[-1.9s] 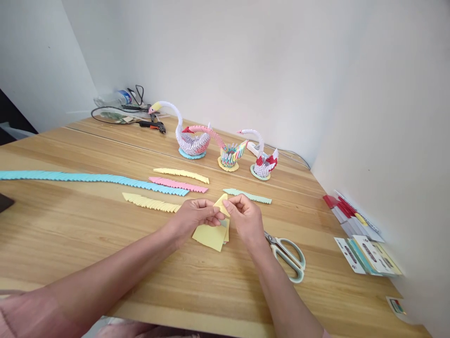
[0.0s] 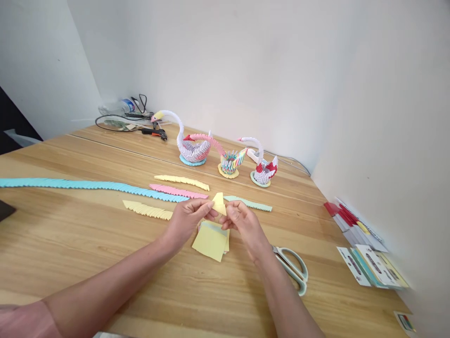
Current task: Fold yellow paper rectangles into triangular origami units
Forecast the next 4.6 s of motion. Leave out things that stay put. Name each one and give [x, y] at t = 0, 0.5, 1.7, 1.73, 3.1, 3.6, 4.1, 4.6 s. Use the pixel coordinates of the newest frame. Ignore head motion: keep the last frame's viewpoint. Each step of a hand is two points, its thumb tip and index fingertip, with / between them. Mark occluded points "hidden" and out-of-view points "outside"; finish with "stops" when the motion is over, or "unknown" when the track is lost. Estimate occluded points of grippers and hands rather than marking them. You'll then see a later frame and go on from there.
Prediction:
small folded yellow paper: [219, 204] [220, 202] [222, 215] [222, 215] [220, 202] stops
left hand: [216, 202]/[217, 211] [221, 209]/[221, 217] [220, 212]/[217, 219] [220, 212]/[217, 219] [216, 202]/[215, 212] [217, 208]/[217, 220] [218, 210]/[218, 221] [219, 211]/[217, 223]
right hand: [228, 205]/[225, 208] [225, 207]/[227, 212] [225, 210]/[233, 218] [225, 210]/[233, 218] [223, 211]/[226, 215] [226, 215]/[220, 216] [224, 209]/[227, 215] [224, 208]/[227, 214]

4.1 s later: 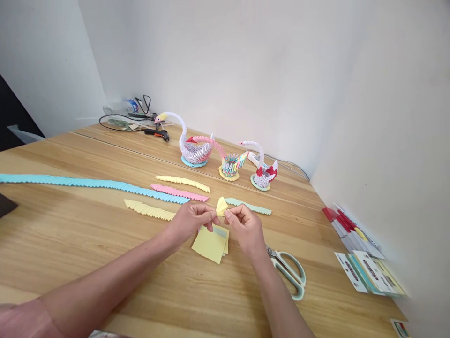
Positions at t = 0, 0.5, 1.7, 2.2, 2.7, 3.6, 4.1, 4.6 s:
small folded yellow paper: [221, 207] [221, 207] [229, 217] [222, 208] [221, 205] [221, 213] [218, 212] [217, 216]
left hand: [219, 212]/[219, 223] [220, 213]/[217, 225] [224, 226]/[219, 235] [220, 213]/[215, 223] [220, 210]/[215, 222] [217, 202]/[219, 221] [218, 211]/[215, 219] [220, 210]/[213, 221]
right hand: [225, 211]/[227, 218] [225, 211]/[228, 217] [219, 218]/[224, 224] [246, 201]/[235, 208] [228, 209]/[226, 219] [228, 215]/[223, 215] [236, 207]/[232, 200] [232, 208]/[224, 210]

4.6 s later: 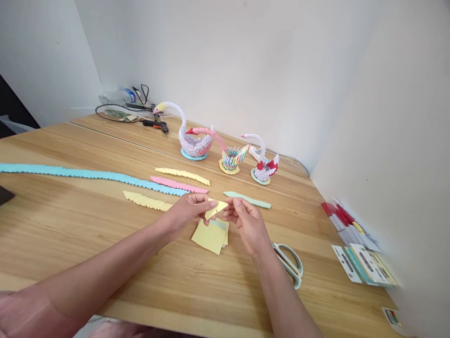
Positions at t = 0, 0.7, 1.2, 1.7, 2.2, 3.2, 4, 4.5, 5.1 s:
left hand: [221, 203]/[214, 213] [222, 204]/[214, 215] [219, 201]/[211, 213] [220, 210]/[212, 216] [221, 209]/[215, 218] [220, 205]/[215, 221] [221, 208]/[216, 219] [223, 208]/[215, 222] [219, 204]/[213, 221]
right hand: [232, 201]/[224, 203] [225, 205]/[225, 212] [229, 209]/[224, 209] [226, 213]/[221, 214] [226, 209]/[226, 205] [227, 207]/[231, 220] [231, 203]/[229, 218] [232, 201]/[222, 210] [226, 206]/[227, 215]

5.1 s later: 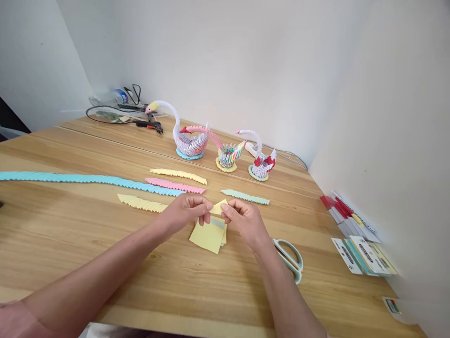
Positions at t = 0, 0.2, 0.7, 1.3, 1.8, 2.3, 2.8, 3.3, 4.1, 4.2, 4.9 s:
small folded yellow paper: [219, 207] [222, 206] [222, 206] [222, 207] [223, 205] [223, 209] [220, 207] [221, 205] [196, 209] [189, 213] [184, 209]
left hand: [215, 204]/[210, 220] [214, 206]/[211, 220] [215, 213]/[214, 220] [218, 210]/[216, 218] [216, 209]/[212, 208] [215, 210]/[215, 217] [213, 209]/[210, 215] [216, 207]/[215, 207] [191, 217]/[183, 226] [184, 219]/[176, 229] [181, 216]/[170, 231]
right hand: [223, 205]/[223, 214] [226, 203]/[227, 214] [226, 203]/[229, 215] [225, 203]/[229, 216] [227, 203]/[232, 216] [226, 205]/[228, 218] [223, 206]/[221, 216] [221, 208]/[221, 213] [206, 205]/[205, 215] [201, 206]/[199, 216] [190, 204]/[189, 207]

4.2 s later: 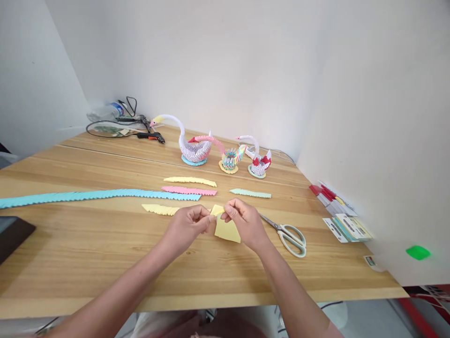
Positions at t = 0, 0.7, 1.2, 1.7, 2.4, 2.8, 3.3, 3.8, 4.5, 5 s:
small folded yellow paper: [217, 210] [210, 208] [213, 213] [235, 212] [230, 205] [235, 204] [236, 207] [239, 208] [237, 206] [235, 208]
left hand: [215, 216]/[209, 225] [209, 214]/[202, 228] [218, 215]/[212, 226] [240, 215]/[232, 228] [233, 207]/[225, 219] [234, 208]/[233, 215] [235, 210]/[227, 220] [236, 211]/[233, 219] [234, 205]/[232, 207] [236, 213]/[232, 219]
right hand: [226, 204]/[224, 212] [215, 203]/[212, 207] [219, 211]/[218, 215] [240, 214]/[234, 209] [237, 204]/[235, 208] [242, 202]/[240, 208] [240, 205]/[241, 216] [240, 205]/[242, 217] [240, 206]/[236, 206] [240, 207]/[235, 204]

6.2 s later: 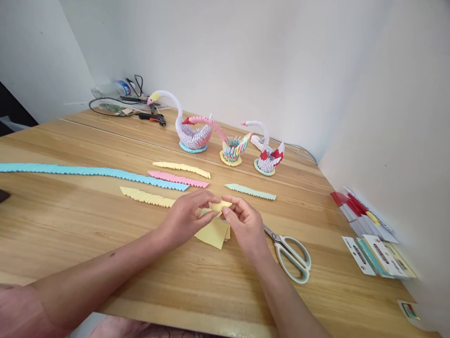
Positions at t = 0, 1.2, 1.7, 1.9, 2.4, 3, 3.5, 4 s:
left hand: [216, 210]/[218, 203] [216, 209]/[216, 214] [218, 211]/[215, 217] [218, 210]/[215, 217] [218, 210]/[215, 217] [214, 211]/[213, 216] [216, 213]/[223, 202] [212, 204]/[220, 185]

